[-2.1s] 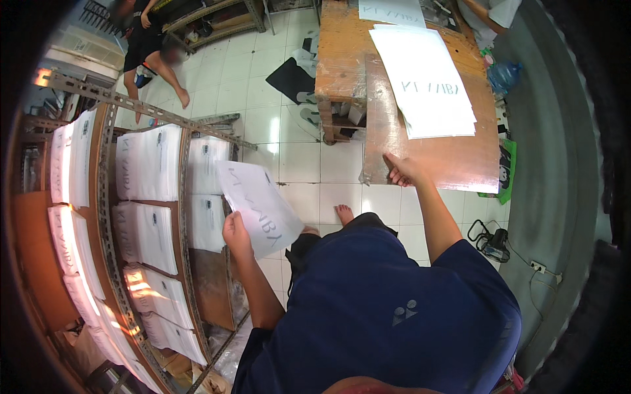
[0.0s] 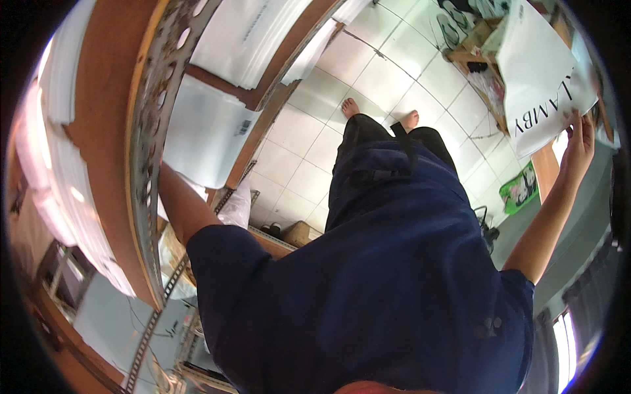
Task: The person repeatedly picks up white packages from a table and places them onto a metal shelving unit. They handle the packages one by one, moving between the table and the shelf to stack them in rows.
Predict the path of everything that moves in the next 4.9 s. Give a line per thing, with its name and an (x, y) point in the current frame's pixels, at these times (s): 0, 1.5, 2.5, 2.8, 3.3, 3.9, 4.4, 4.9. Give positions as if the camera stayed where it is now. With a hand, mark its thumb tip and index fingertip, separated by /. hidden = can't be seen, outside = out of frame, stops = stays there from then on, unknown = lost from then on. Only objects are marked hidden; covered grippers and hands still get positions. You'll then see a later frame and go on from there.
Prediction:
white KLAMBY plastic bag: (202, 133) (185, 124) stops
white KLAMBY plastic bag: (542, 79) (502, 97) (521, 92) (518, 90) (484, 99) (356, 191) (272, 235) (199, 196)
white KLAMBY plastic bag: hidden hidden hidden (594, 101) (565, 99) (550, 86) (473, 106) (436, 136)
left hand: (150, 134)/(148, 130) (375, 89)/(378, 68) (513, 83)/(506, 80) (511, 85)/(502, 78) (466, 108)/(461, 99) (319, 235)/(313, 227) (244, 252)/(241, 250) (155, 208)/(153, 209)
right hand: (577, 114)/(577, 106) (529, 105)/(526, 100) (553, 142)/(548, 138) (566, 140)/(563, 138) (560, 129)/(564, 126) (548, 108)/(548, 100) (517, 91)/(513, 92) (504, 155)/(498, 150)

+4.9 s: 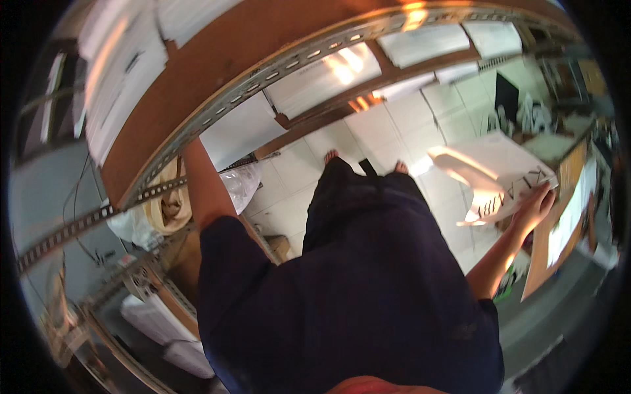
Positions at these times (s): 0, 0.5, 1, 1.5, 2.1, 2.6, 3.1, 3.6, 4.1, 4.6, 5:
white KLAMBY plastic bag: (240, 133) (236, 137) (239, 101) stops
white KLAMBY plastic bag: (493, 177) (469, 224) (483, 226) (526, 218) (543, 162) (542, 127) (518, 126) (490, 97) (467, 74) (422, 39) (463, 63)
white KLAMBY plastic bag: hidden hidden hidden hidden (588, 187) (588, 187) (551, 177) (551, 180) (540, 169) (508, 174) (530, 159)
left hand: (193, 105)/(189, 106) (208, 72)/(205, 70) (426, 187)/(438, 170) (515, 204)/(511, 201) (538, 141)/(535, 141) (526, 114)/(522, 111) (489, 105)/(484, 104) (460, 80)/(455, 79) (436, 48)/(427, 49) (408, 12)/(400, 9) (427, 58)/(418, 57)
right hand: (547, 184)/(540, 184) (527, 248)/(524, 244) (516, 239)/(512, 239) (539, 221)/(534, 216) (541, 237)/(536, 236) (560, 239)/(563, 244) (565, 215)/(568, 207) (586, 183)/(585, 181) (553, 179)/(551, 179) (520, 180)/(518, 181) (531, 183)/(528, 182)

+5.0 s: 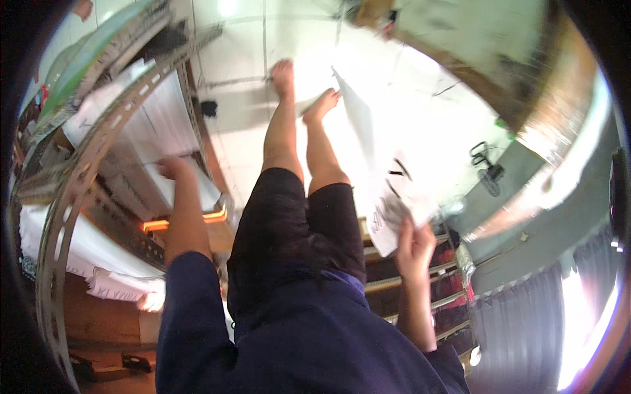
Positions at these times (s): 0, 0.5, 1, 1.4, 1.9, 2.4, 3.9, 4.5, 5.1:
white KLAMBY plastic bag: (385, 167) (438, 129) (334, 122) (300, 169) (287, 193) (270, 226) (143, 156) (163, 160) (163, 160)
white KLAMBY plastic bag: hidden hidden hidden hidden hidden (427, 173) (332, 145) (342, 250) (291, 190)
left hand: (160, 156)/(160, 161) (379, 250)/(382, 226) (338, 269)/(325, 239) (287, 268)/(275, 247) (246, 268)/(236, 262) (236, 249)/(231, 245) (154, 214)/(151, 221) (345, 257)/(338, 247) (351, 269)/(349, 253)
right hand: (406, 221)/(403, 212) (424, 194)/(392, 176) (481, 197)/(467, 196) (516, 185)/(505, 179) (570, 185)/(580, 187) (497, 256)/(497, 263) (382, 186)/(383, 186) (344, 255)/(354, 243) (366, 261)/(384, 245)

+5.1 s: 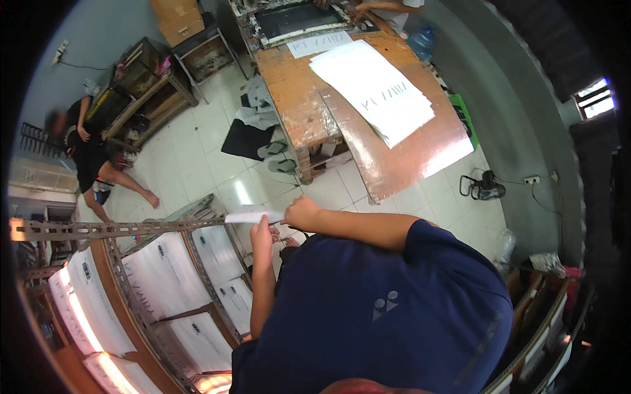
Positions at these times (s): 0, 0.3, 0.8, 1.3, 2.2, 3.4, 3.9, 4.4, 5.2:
white KLAMBY plastic bag: (254, 216) (282, 205) (315, 214) (316, 259) outside outside outside outside outside
white KLAMBY plastic bag: (319, 43) (319, 43) (319, 43) (348, 98) (294, 251) (311, 369) (324, 367) (319, 362) (373, 316)
left hand: (266, 215)/(273, 220) (294, 207)/(300, 210) (301, 237)/(306, 239) (309, 281)/(319, 284) (383, 391)/(380, 388) outside outside outside (399, 344)/(388, 344)
right hand: (288, 226)/(296, 218) (312, 214)/(316, 203) (390, 144)/(387, 136) (389, 115)/(390, 104) (291, 302)/(291, 300) outside outside outside/(328, 392) (383, 326)/(381, 322)

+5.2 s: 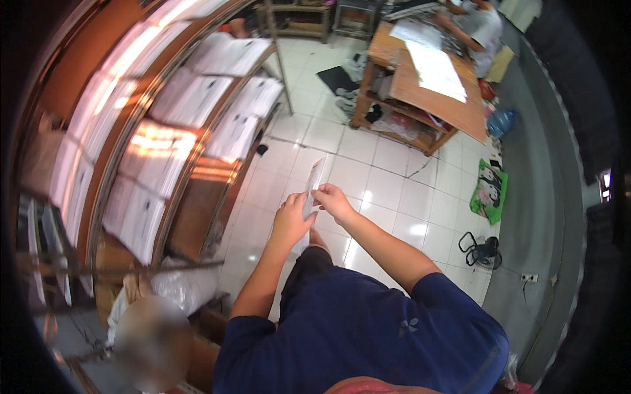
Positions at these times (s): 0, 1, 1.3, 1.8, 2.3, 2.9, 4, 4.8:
white KLAMBY plastic bag: (314, 187) (370, 118) (368, 135) (379, 197) (366, 320) outside outside outside
white KLAMBY plastic bag: (414, 33) (451, 56) (454, 62) (456, 86) (395, 120) (287, 207) (267, 284) (424, 204)
left hand: (313, 212)/(305, 196) (364, 117)/(362, 117) (356, 131)/(352, 134) (376, 229)/(376, 228) (374, 340)/(371, 337) outside outside (383, 211)/(386, 216)
right hand: (315, 189)/(316, 189) (463, 106)/(464, 96) (456, 118)/(452, 110) (446, 108)/(447, 105) (374, 109)/(371, 106) (280, 183)/(289, 186) (291, 231)/(293, 231) (391, 219)/(390, 213)

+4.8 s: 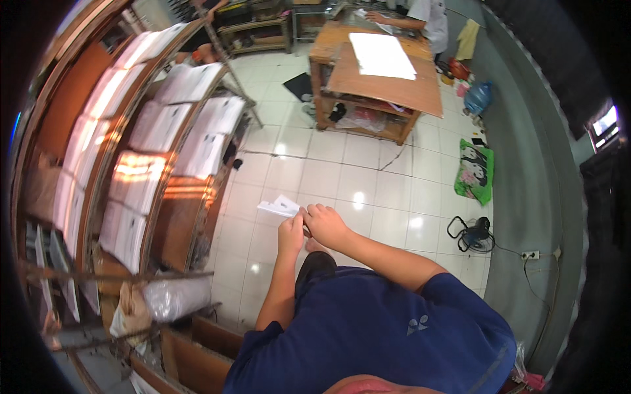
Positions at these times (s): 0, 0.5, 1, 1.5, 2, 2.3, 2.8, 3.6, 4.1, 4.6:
white KLAMBY plastic bag: (280, 207) (315, 149) (311, 115) (334, 150) (346, 307) (378, 373) outside outside outside outside
white KLAMBY plastic bag: hidden (373, 49) (380, 67) (382, 69) (346, 121) (312, 196) (256, 263) (248, 312) (258, 314) (265, 293)
left hand: (299, 216)/(308, 220) (330, 149)/(331, 152) (309, 129)/(310, 132) (333, 169)/(334, 170) (376, 330)/(375, 322) outside/(375, 393) outside outside outside outside
right hand: (308, 222)/(307, 216) (339, 156)/(342, 144) (409, 99)/(406, 93) (396, 97)/(397, 95) (340, 139)/(345, 137) (287, 189)/(290, 188) (232, 249)/(236, 248) (236, 297)/(239, 293) (242, 302)/(244, 296) (267, 268)/(269, 262)

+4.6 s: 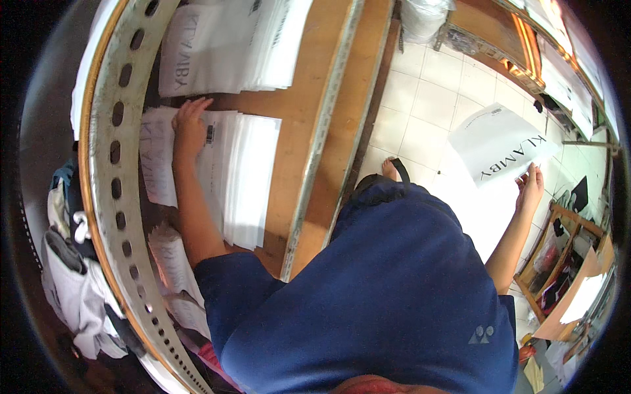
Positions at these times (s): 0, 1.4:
white KLAMBY plastic bag: (500, 145) (578, 236)
left hand: (196, 119)/(207, 101) (574, 255)/(567, 253)
right hand: (533, 165)/(530, 163) (567, 264)/(566, 269)

